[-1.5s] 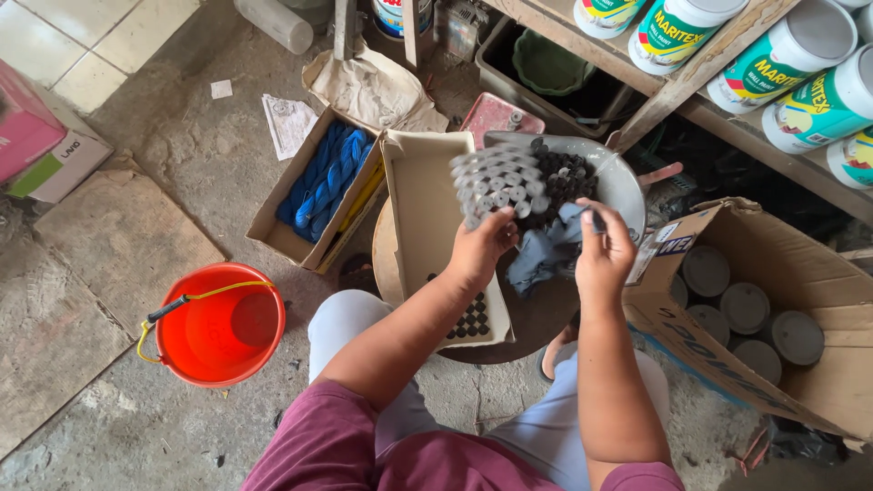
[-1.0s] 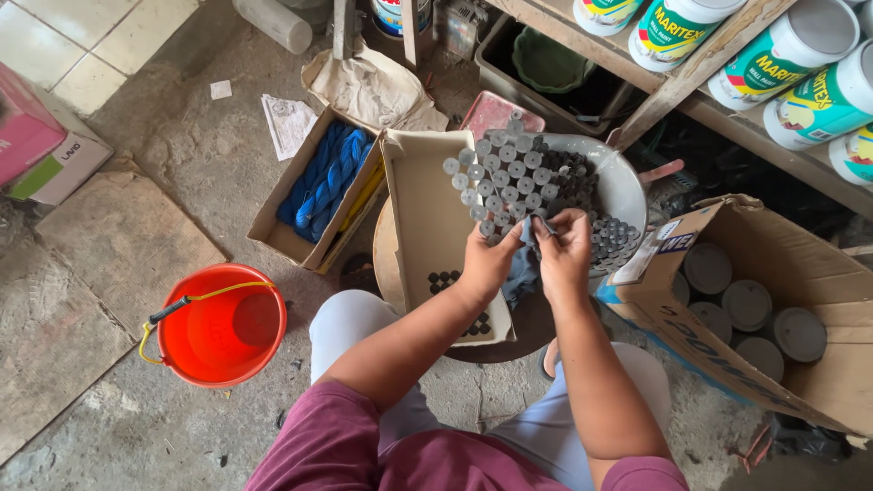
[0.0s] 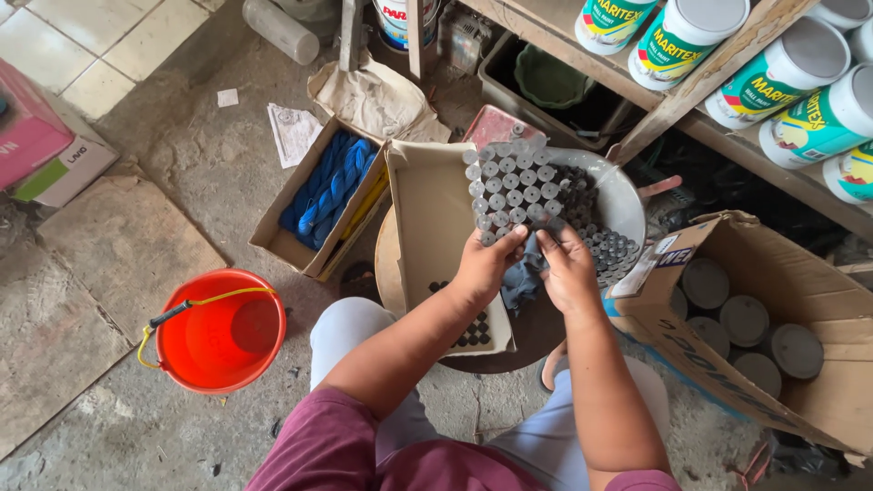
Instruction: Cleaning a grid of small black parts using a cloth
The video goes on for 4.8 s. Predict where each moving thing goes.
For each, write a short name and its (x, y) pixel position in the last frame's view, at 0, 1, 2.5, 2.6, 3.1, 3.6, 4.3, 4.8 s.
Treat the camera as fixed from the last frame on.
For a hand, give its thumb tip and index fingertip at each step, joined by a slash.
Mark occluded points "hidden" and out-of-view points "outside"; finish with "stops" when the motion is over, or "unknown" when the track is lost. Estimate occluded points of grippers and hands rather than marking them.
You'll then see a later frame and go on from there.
blue-grey cloth: (525, 270) (526, 261) (556, 265) (553, 265) (528, 268) stops
left hand: (526, 228)/(515, 229) (525, 225)/(514, 218) (510, 211)/(504, 210) (513, 215)/(509, 214) (522, 228)/(521, 230) (523, 228)/(522, 227) (522, 227)/(523, 229) (516, 222)/(518, 222)
right hand: (541, 231)/(540, 220) (530, 238)/(543, 231) (596, 217)/(594, 219) (596, 221)/(592, 221) (534, 225)/(557, 221) (548, 224)/(547, 233) (536, 222)/(558, 220) (546, 223)/(537, 230)

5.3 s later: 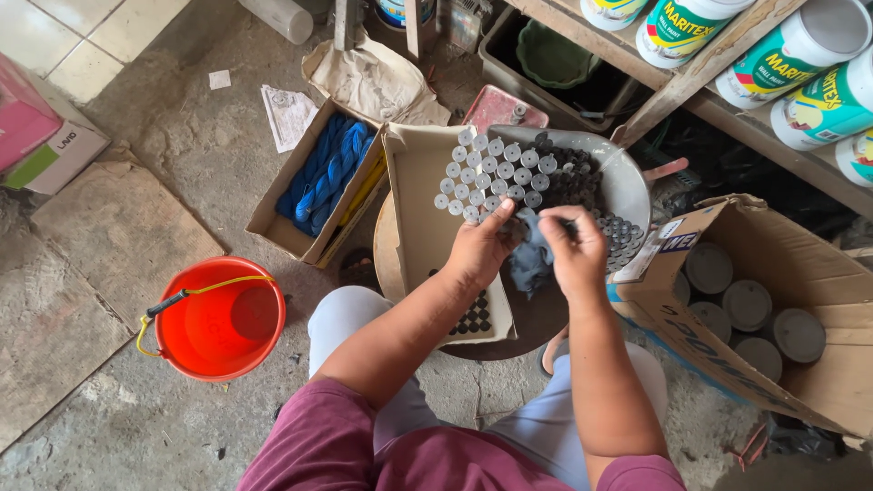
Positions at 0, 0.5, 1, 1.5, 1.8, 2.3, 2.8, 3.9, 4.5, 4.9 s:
grid of small round black parts: (494, 176) (504, 185) (501, 179) (499, 183) (503, 184) (494, 178) (488, 178) (482, 181) (514, 192) (541, 206)
blue-grey cloth: (532, 252) (526, 259) (528, 260) (524, 260) (523, 260) (537, 256) (520, 256) (525, 262) (533, 266) (581, 272)
left hand: (512, 204)/(511, 203) (521, 207)/(519, 211) (520, 206)/(518, 206) (522, 206)/(518, 205) (523, 210)/(520, 209) (510, 205)/(511, 203) (510, 198)/(506, 197) (505, 198)/(503, 194) (518, 207)/(522, 212) (531, 221)/(524, 208)
right hand: (542, 218)/(544, 214) (531, 219)/(544, 229) (545, 218)/(539, 220) (528, 215)/(542, 211) (532, 214)/(535, 225) (560, 214)/(546, 212) (521, 237)/(527, 230) (552, 216)/(550, 202) (546, 225)/(546, 229) (597, 224)/(598, 225)

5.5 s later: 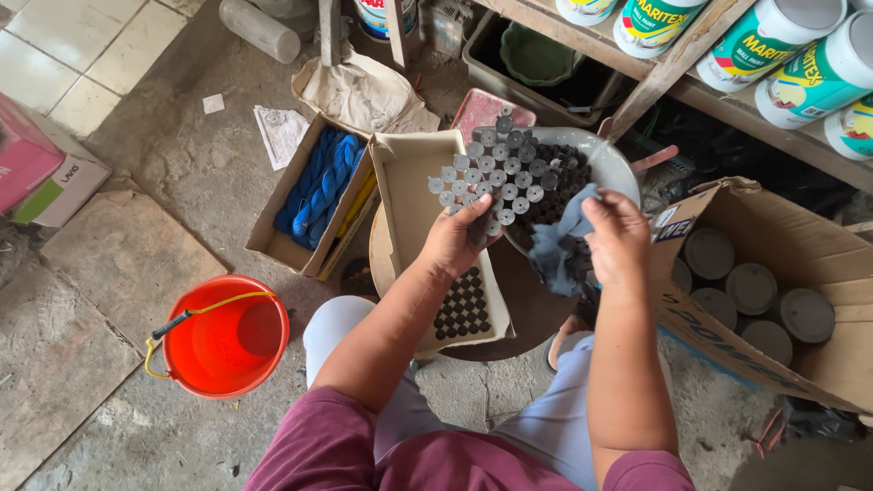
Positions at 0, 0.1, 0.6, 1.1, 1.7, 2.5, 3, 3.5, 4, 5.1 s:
grid of small round black parts: (494, 177) (493, 177) (512, 192) (507, 191) (493, 178) (501, 188) (503, 192) (519, 203) (509, 204) (511, 196)
blue-grey cloth: (561, 245) (552, 246) (527, 250) (527, 251) (539, 245) (525, 258) (567, 242) (530, 263) (526, 252) (549, 254)
left hand: (490, 196)/(484, 199) (492, 196)/(486, 200) (513, 211)/(514, 212) (504, 211)/(507, 216) (489, 200)/(488, 209) (494, 210)/(492, 207) (499, 209)/(495, 213) (530, 224)/(528, 230) (506, 214)/(501, 223) (507, 214)/(508, 220)
right hand: (589, 204)/(598, 194) (570, 207)/(580, 195) (546, 204)/(557, 206) (547, 198)/(546, 221) (590, 197)/(576, 196) (538, 209)/(537, 215) (636, 191)/(640, 190) (550, 204)/(557, 203) (544, 212)/(551, 206) (550, 216)/(562, 208)

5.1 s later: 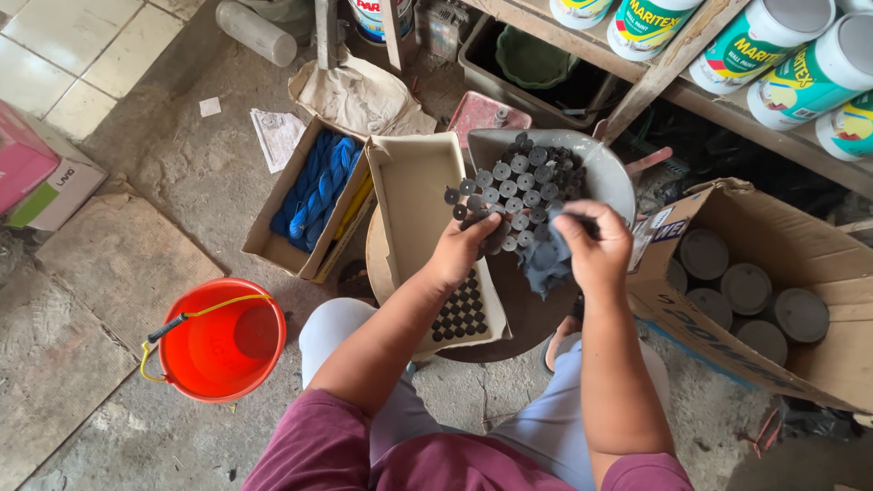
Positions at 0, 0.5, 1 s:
blue-grey cloth: (546, 255) (522, 264) (541, 266)
right hand: (547, 217)/(559, 209) (532, 214)/(541, 225) (549, 213)/(557, 203)

